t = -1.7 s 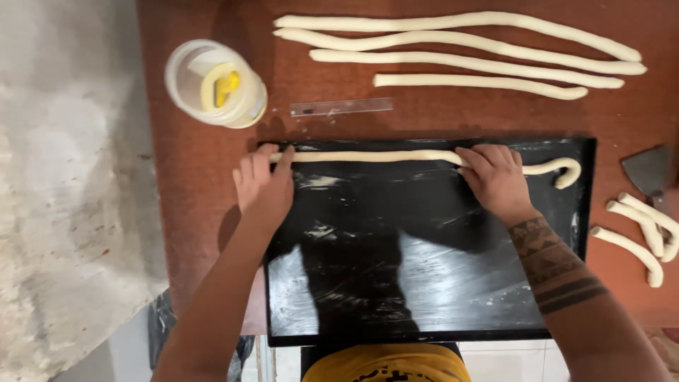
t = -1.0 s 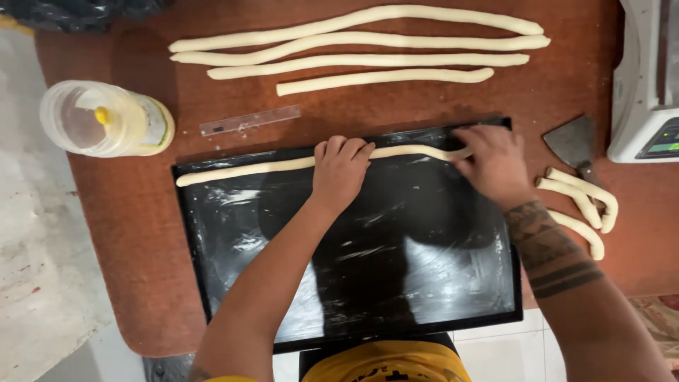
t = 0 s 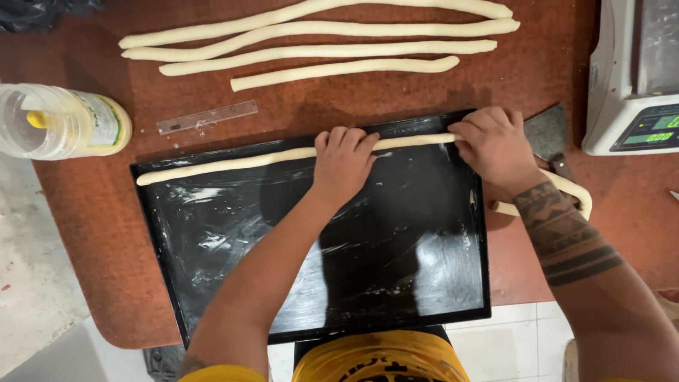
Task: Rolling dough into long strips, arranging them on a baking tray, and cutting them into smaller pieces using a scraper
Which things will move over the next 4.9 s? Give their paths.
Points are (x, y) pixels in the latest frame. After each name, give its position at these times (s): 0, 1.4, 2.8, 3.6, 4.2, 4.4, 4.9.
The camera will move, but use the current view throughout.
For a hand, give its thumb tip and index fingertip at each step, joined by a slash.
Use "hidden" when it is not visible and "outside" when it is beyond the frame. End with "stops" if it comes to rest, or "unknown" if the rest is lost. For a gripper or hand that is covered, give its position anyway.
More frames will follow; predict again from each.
long dough strip: (329, 50) (329, 50) (324, 51) (332, 172) (295, 179) (288, 179) (282, 185)
left hand: (372, 152)/(374, 137) (377, 178)/(363, 139) (199, 73)/(198, 69) (149, 207)/(151, 203) (171, 213)/(163, 201) (166, 206)/(154, 199) (181, 213)/(171, 196)
right hand: (456, 143)/(455, 126) (444, 152)/(448, 125) (464, 42)/(474, 46) (513, 120)/(507, 129) (298, 184)/(294, 171) (306, 186)/(303, 167) (289, 192)/(282, 174)

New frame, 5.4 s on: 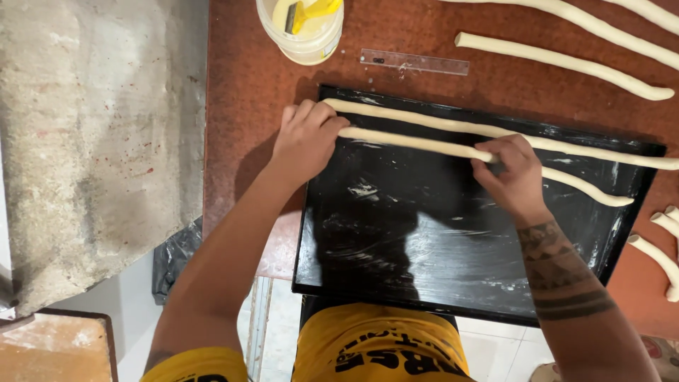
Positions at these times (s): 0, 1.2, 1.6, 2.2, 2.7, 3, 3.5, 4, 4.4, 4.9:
long dough strip: (581, 18) (581, 18) (581, 18) (581, 18) (581, 18) (581, 18) (581, 18) (581, 18) (572, 9) outside
left hand: (333, 133)/(342, 124) (368, 168)/(369, 130) (378, 168)/(368, 131) (482, 162)/(497, 148) (548, 169)/(555, 166) (557, 176)/(568, 166) (584, 182)/(593, 176) (478, 62)/(495, 34) outside (502, 58)/(514, 42)
right hand: (471, 159)/(476, 144) (421, 169)/(426, 139) (411, 176)/(421, 146) (542, 180)/(546, 163) (606, 195)/(615, 184) (619, 189)/(625, 178) (630, 188)/(638, 174) outside (661, 67)/(672, 66) outside

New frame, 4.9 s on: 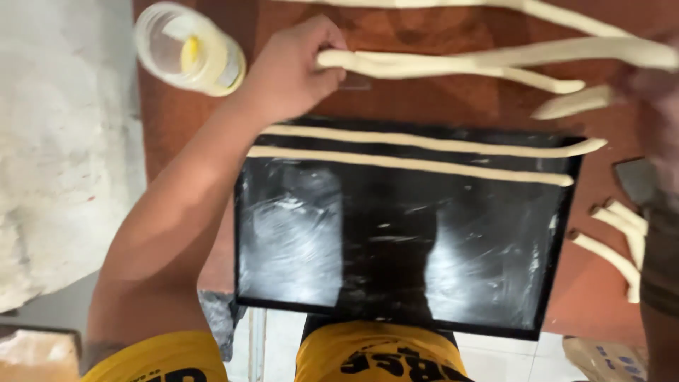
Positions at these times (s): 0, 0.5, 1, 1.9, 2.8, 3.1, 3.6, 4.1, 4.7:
long dough strip: (530, 53) (416, 196) (401, 196) (388, 195) (394, 192) (398, 195) (401, 195) (405, 195) (416, 196)
left hand: (338, 79)/(338, 65) (281, 199)/(294, 178) (253, 190)/(253, 180) (288, 184)/(280, 155) (256, 179)/(256, 165) (246, 179)/(251, 172) (244, 178)/(251, 173) (292, 207)/(300, 186) (443, 205)/(452, 191)
right hand: (626, 77)/(637, 75) (506, 212)/(519, 197) (363, 197)/(360, 184) (308, 183)/(317, 154) (323, 192)/(330, 174) (346, 196)/(347, 178) (387, 200)/(387, 186) (465, 199)/(483, 187) (545, 225)/(559, 217)

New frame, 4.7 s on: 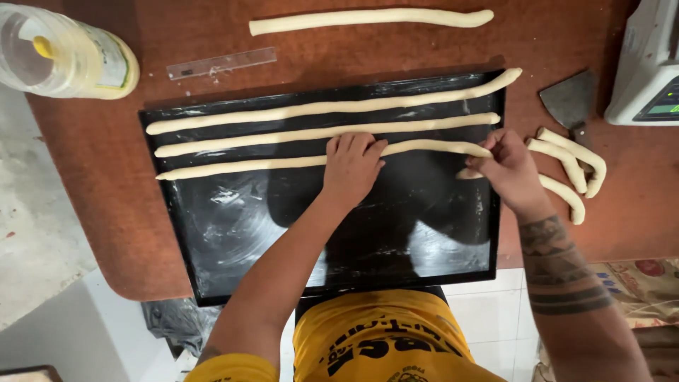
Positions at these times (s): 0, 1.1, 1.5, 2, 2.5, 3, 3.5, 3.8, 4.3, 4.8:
long dough strip: hidden hidden hidden outside outside outside outside (252, 4) (426, 162) (361, 194)
left hand: (378, 160)/(382, 144) (422, 152)/(426, 141) (423, 153)/(430, 139) (378, 192)/(368, 158) (312, 191)/(294, 155) (258, 180)/(239, 157) (221, 198)/(193, 178) (191, 101)/(96, 67) (217, 240)/(223, 225) (216, 224)/(221, 208)
right hand: (476, 161)/(487, 150) (504, 149)/(498, 137) (504, 150)/(498, 126) (387, 184)/(400, 148) (357, 180)/(365, 147) outside outside (272, 62)/(274, 38) (538, 201)/(544, 201) (464, 187)/(477, 173)

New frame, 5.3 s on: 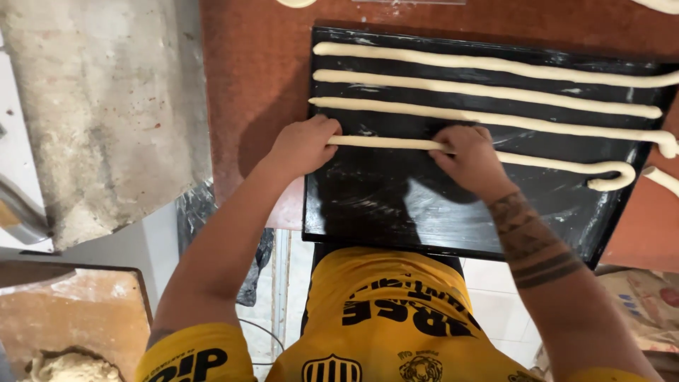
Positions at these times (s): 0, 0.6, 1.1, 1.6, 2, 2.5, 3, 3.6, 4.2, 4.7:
left hand: (337, 149)/(333, 138) (333, 137)/(334, 125) (324, 138)/(324, 131) (321, 130)/(323, 122) (322, 131)/(318, 116) (317, 123)/(323, 116) (426, 150)/(441, 135) (512, 162)/(536, 147) (566, 154)/(566, 152) (546, 165)/(565, 150)
right hand: (432, 156)/(437, 140) (447, 150)/(446, 133) (417, 148)/(423, 131) (425, 144)/(426, 129) (442, 146)/(442, 130) (479, 155)/(482, 139) (510, 162)/(512, 142) (591, 174)/(617, 156) (618, 177)/(629, 161) (646, 181)/(652, 157)

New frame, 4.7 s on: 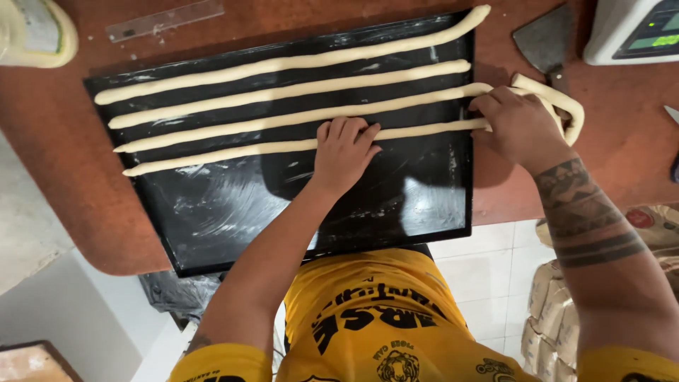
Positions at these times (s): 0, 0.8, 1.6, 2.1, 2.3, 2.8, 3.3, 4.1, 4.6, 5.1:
long dough strip: (331, 141) (328, 140) (319, 139) (317, 138) (316, 140) (293, 147) (280, 150) (291, 148) (289, 147) (301, 145)
left hand: (374, 142)/(375, 126) (365, 149)/(365, 130) (334, 146)/(334, 129) (306, 144)/(302, 132) (283, 146)/(277, 130) (230, 182)/(207, 154) (182, 191)/(152, 164) (214, 179)/(185, 143) (179, 168)/(150, 138) (194, 195)/(172, 161)
right hand: (478, 134)/(477, 107) (464, 136)/(466, 117) (414, 129)/(411, 112) (344, 139)/(340, 128) (340, 138)/(337, 124) (226, 190)/(232, 149) (182, 205)/(179, 164) (232, 179)/(237, 142) (186, 177)/(183, 136) (285, 175)/(292, 139)

